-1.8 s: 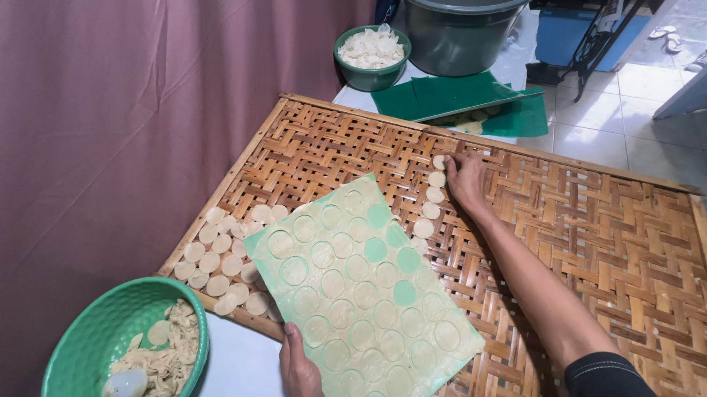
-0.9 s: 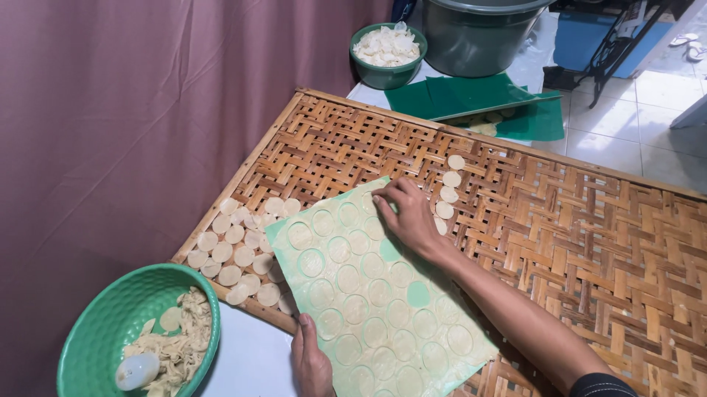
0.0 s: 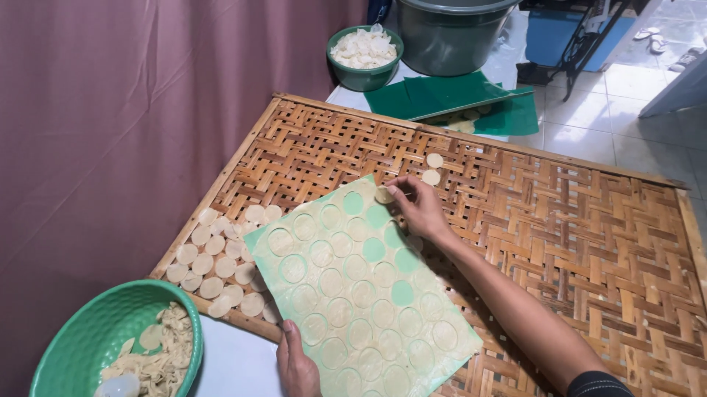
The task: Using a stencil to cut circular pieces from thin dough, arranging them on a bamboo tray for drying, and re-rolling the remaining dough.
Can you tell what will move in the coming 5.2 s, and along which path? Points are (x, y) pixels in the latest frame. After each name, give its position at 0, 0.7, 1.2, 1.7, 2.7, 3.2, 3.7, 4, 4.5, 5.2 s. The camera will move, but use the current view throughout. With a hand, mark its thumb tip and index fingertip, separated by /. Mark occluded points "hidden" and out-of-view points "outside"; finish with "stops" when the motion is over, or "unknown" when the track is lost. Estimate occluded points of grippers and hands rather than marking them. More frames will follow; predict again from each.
green stencil sheet with dough: (360, 296) (362, 293) (365, 297) (365, 298) (366, 292) (364, 290) (367, 295) (369, 298) (358, 302) (328, 336)
round dough disc: (384, 194) (438, 150) stops
round dough disc: (357, 229) (359, 228) (359, 229) (359, 230) (384, 201) (443, 138) stops
round dough disc: (341, 245) (342, 244) (344, 244) (344, 244) (346, 244) (345, 244) (348, 242) (348, 244) (347, 250) (378, 288)
round dough disc: (320, 254) (321, 252) (323, 253) (324, 252) (324, 251) (324, 252) (327, 250) (328, 252) (320, 259) (275, 309)
round dough disc: (330, 217) (332, 215) (334, 215) (333, 216) (335, 215) (335, 215) (339, 212) (337, 215) (328, 219) (276, 265)
round dough disc: (305, 228) (306, 225) (307, 225) (308, 226) (310, 225) (309, 224) (313, 223) (312, 226) (301, 231) (249, 287)
round dough disc: (281, 243) (282, 239) (284, 240) (285, 239) (286, 239) (285, 239) (288, 237) (289, 239) (276, 249) (222, 313)
round dough disc: (293, 269) (294, 266) (296, 267) (297, 267) (297, 266) (296, 265) (299, 265) (301, 267) (291, 278) (246, 337)
round dough disc: (305, 299) (304, 296) (307, 298) (308, 297) (307, 296) (306, 296) (309, 296) (312, 297) (305, 309) (265, 367)
round dough disc: (331, 282) (333, 280) (334, 281) (334, 282) (334, 282) (334, 282) (337, 280) (339, 281) (333, 291) (292, 339)
round dough disc: (340, 312) (340, 310) (342, 312) (342, 312) (342, 310) (341, 311) (343, 310) (347, 311) (343, 322) (309, 370)
round dough disc: (356, 268) (356, 267) (359, 267) (359, 267) (359, 267) (359, 267) (362, 265) (352, 276) (336, 292) (317, 313)
left hand: (284, 326)/(302, 318) (283, 323)/(302, 314) (286, 326)/(300, 316) (286, 325)/(301, 316) (288, 323)/(306, 309) (286, 323)/(305, 313) (289, 323)/(304, 314) (292, 325)/(309, 316) (284, 342)/(303, 327) (256, 396)/(274, 375)
right hand: (392, 192)/(386, 187) (446, 144)/(449, 147) (367, 226)/(362, 220) (363, 227)/(364, 224) (389, 193)/(386, 193) (452, 135)/(454, 135) (379, 203)/(377, 201) (352, 248)/(354, 241) (348, 250)/(350, 246) (385, 284)/(375, 276)

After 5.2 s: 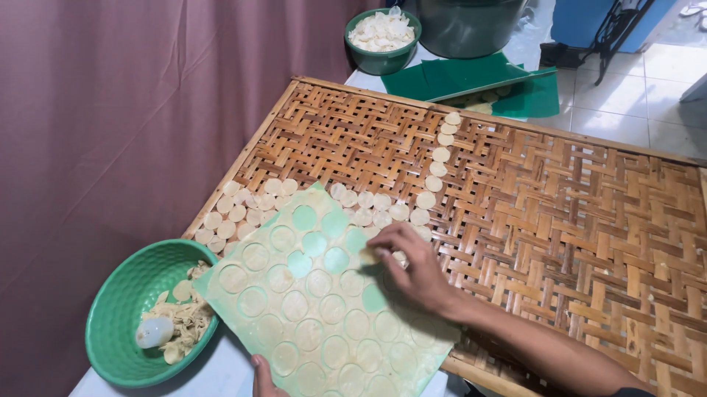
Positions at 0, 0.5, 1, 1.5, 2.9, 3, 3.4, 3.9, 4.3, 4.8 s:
green stencil sheet with dough: (328, 305) (343, 310) (360, 301) (365, 307) (377, 307) stops
round dough disc: (370, 255) (394, 205) (402, 200) stops
round dough disc: (279, 278) (299, 282) (320, 262) (324, 265) (408, 186) stops
round dough disc: (282, 238) (305, 241) (328, 223) (335, 227) (344, 229) (345, 230) (349, 230) (360, 225) (421, 187) (414, 177)
round dough disc: (256, 257) (278, 257) (301, 237) (307, 240) (315, 241) (316, 242) (324, 240) (324, 238) (326, 239) (323, 243)
round dough disc: (232, 278) (256, 276) (280, 253) (289, 255) (296, 255) (298, 254) (303, 252) (303, 250) (303, 252) (300, 256)
round dough disc: (253, 301) (270, 300) (293, 279) (302, 281) (309, 279) (310, 280) (314, 277) (314, 276) (314, 277) (311, 282)
round dough disc: (270, 329) (284, 331) (305, 308) (312, 309) (319, 309) (321, 309) (323, 307) (322, 305) (322, 307) (319, 311)
round dough disc: (295, 305) (311, 310) (332, 290) (338, 295) (344, 294) (347, 294) (349, 294) (348, 292) (348, 294) (345, 298)
round dough disc: (309, 334) (322, 341) (340, 321) (347, 324) (353, 324) (355, 324) (356, 324) (355, 322) (354, 323) (351, 328)
round dough disc: (318, 283) (336, 291) hidden hidden hidden hidden hidden (373, 278) (374, 281) (371, 285)
left hand: (260, 352)/(278, 337) (269, 351)/(284, 340) (284, 337)/(303, 327) (291, 336)/(310, 326) (298, 336)/(318, 326) (299, 335)/(319, 326) (301, 333)/(317, 323) (301, 330)/(321, 316) (300, 331)/(318, 319) (299, 336)/(316, 327)
right hand: (376, 250)/(367, 242) (396, 201)/(395, 197) (337, 266)/(335, 254) (328, 272)/(329, 266) (340, 232)/(338, 225) (338, 235)/(338, 227) (346, 225)/(350, 227) (368, 218)/(363, 217) (420, 192)/(419, 191) (416, 169)/(419, 171)

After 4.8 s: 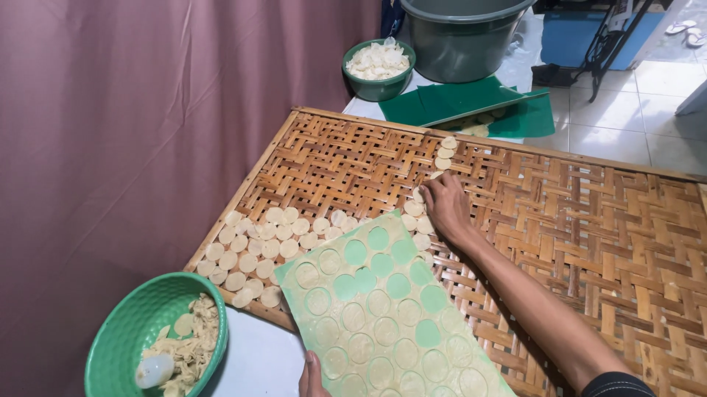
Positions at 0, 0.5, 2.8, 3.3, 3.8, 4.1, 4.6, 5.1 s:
green stencil sheet with dough: (389, 322) (392, 322) (359, 331) (375, 335) stops
round dough disc: (330, 261) (333, 253) (397, 202) stops
round dough disc: (307, 275) (309, 267) (272, 288) (293, 282) (292, 287) (293, 287) (293, 288) (374, 205)
round dough disc: (318, 301) (319, 294) (285, 315) (304, 310) (302, 315) (307, 313) stops
round dough disc: (327, 331) (328, 325) (295, 346) (314, 340) stops
round dough disc: (353, 316) (354, 310) (323, 329) (341, 326) (342, 331) stops
round dough disc: (360, 347) (363, 342) (332, 362) (349, 358) (348, 362) stops
round dough disc: (379, 302) hidden (350, 313) hidden hidden hidden hidden (373, 317)
left hand: (308, 357)/(324, 347) (308, 350)/(325, 335) (276, 375)/(291, 366) (291, 368)/(304, 365) (290, 373)/(304, 369) (296, 369)/(309, 363) stops
right hand: (421, 185)/(424, 187) (352, 252)/(345, 243) (395, 200)/(395, 199) (305, 287)/(292, 271) (287, 290)/(281, 278) (293, 283)/(296, 277) (295, 280)/(294, 268) (376, 193)/(379, 199)

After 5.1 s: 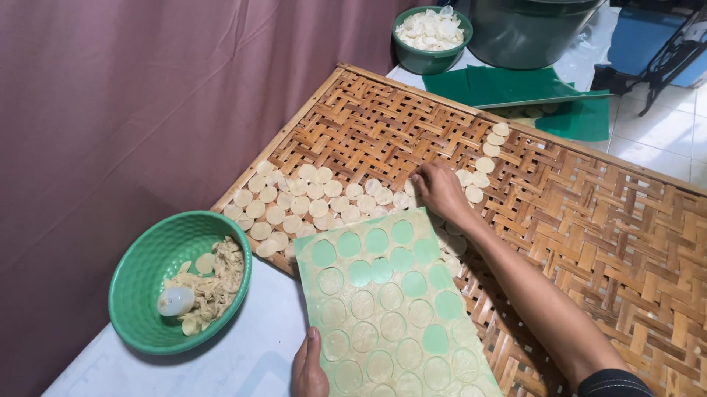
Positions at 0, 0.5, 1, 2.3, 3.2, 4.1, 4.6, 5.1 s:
round dough disc: (331, 281) (332, 281) (334, 280) (398, 179) stops
round dough disc: (334, 312) (335, 313) (335, 311) (334, 312) (331, 310) (375, 194) (375, 181) (375, 181)
left hand: (309, 333)/(324, 327) (312, 332)/(331, 326) (315, 331)/(337, 323) (313, 331)/(335, 323) (315, 330)/(339, 326) (317, 329)/(330, 324) stops
right hand: (416, 173)/(417, 181) (409, 175)/(413, 164) (338, 281)/(333, 271) (394, 169)/(401, 160) (340, 309)/(336, 300) (380, 187)/(378, 188) (375, 181)/(377, 167) (368, 299)/(353, 288)

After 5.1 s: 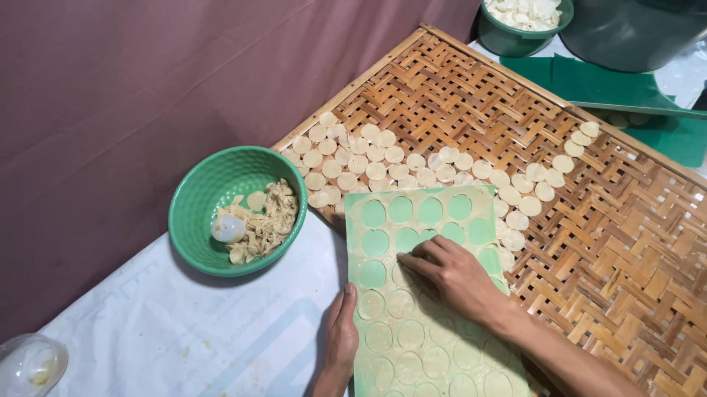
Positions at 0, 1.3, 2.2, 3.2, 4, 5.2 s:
green stencil sheet with dough: (433, 301) (429, 292) (432, 301) (433, 297) (428, 292) (410, 264)
round dough disc: (403, 273) (404, 252) (427, 145) stops
round dough disc: (401, 304) (395, 301) (401, 305) (403, 303) (405, 140) (408, 139)
round dough disc: hidden hidden (462, 294) hidden (457, 293) (447, 253)
round dough disc: hidden hidden (436, 272) (434, 267) (429, 270) (407, 235)
left hand: (349, 288)/(370, 286) (346, 286)/(355, 286) (349, 289)/(370, 289) (349, 287)/(372, 288) (344, 287)/(360, 284) (328, 274)/(341, 267)
right hand: (412, 270)/(399, 256) (412, 243)/(409, 242) (427, 182)/(424, 173) (408, 306)/(401, 288) (409, 129)/(409, 134) (469, 260)/(462, 238)

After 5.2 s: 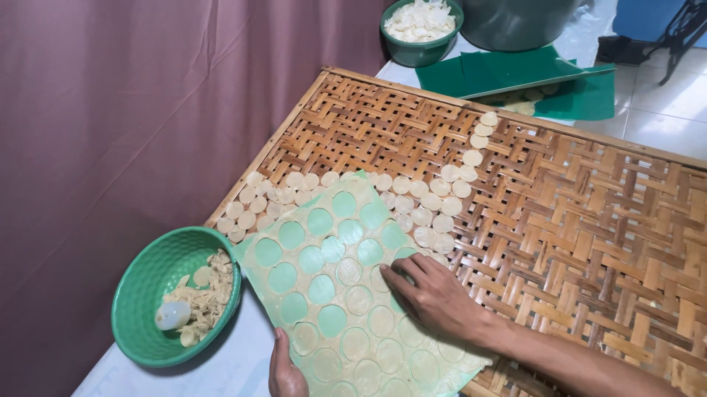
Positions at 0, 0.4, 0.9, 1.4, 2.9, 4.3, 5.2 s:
green stencil sheet with dough: (358, 299) (372, 295) (371, 293) (365, 289) (368, 297) (358, 293) (362, 292)
round dough disc: (382, 280) (396, 278) (426, 172) (416, 175) stops
round dough disc: (348, 271) (363, 268) (361, 271) (354, 263) (402, 173) stops
left hand: (275, 336)/(293, 322) (289, 325)/(306, 316) (291, 326)/(308, 315) (284, 321)/(303, 311) (288, 328)/(302, 320) stops
right hand: (394, 285)/(382, 266) (399, 272)/(401, 271) (424, 172)/(428, 176) (383, 241)/(375, 233) (400, 164)/(403, 167) (422, 274)/(427, 271) (428, 272)/(430, 274)

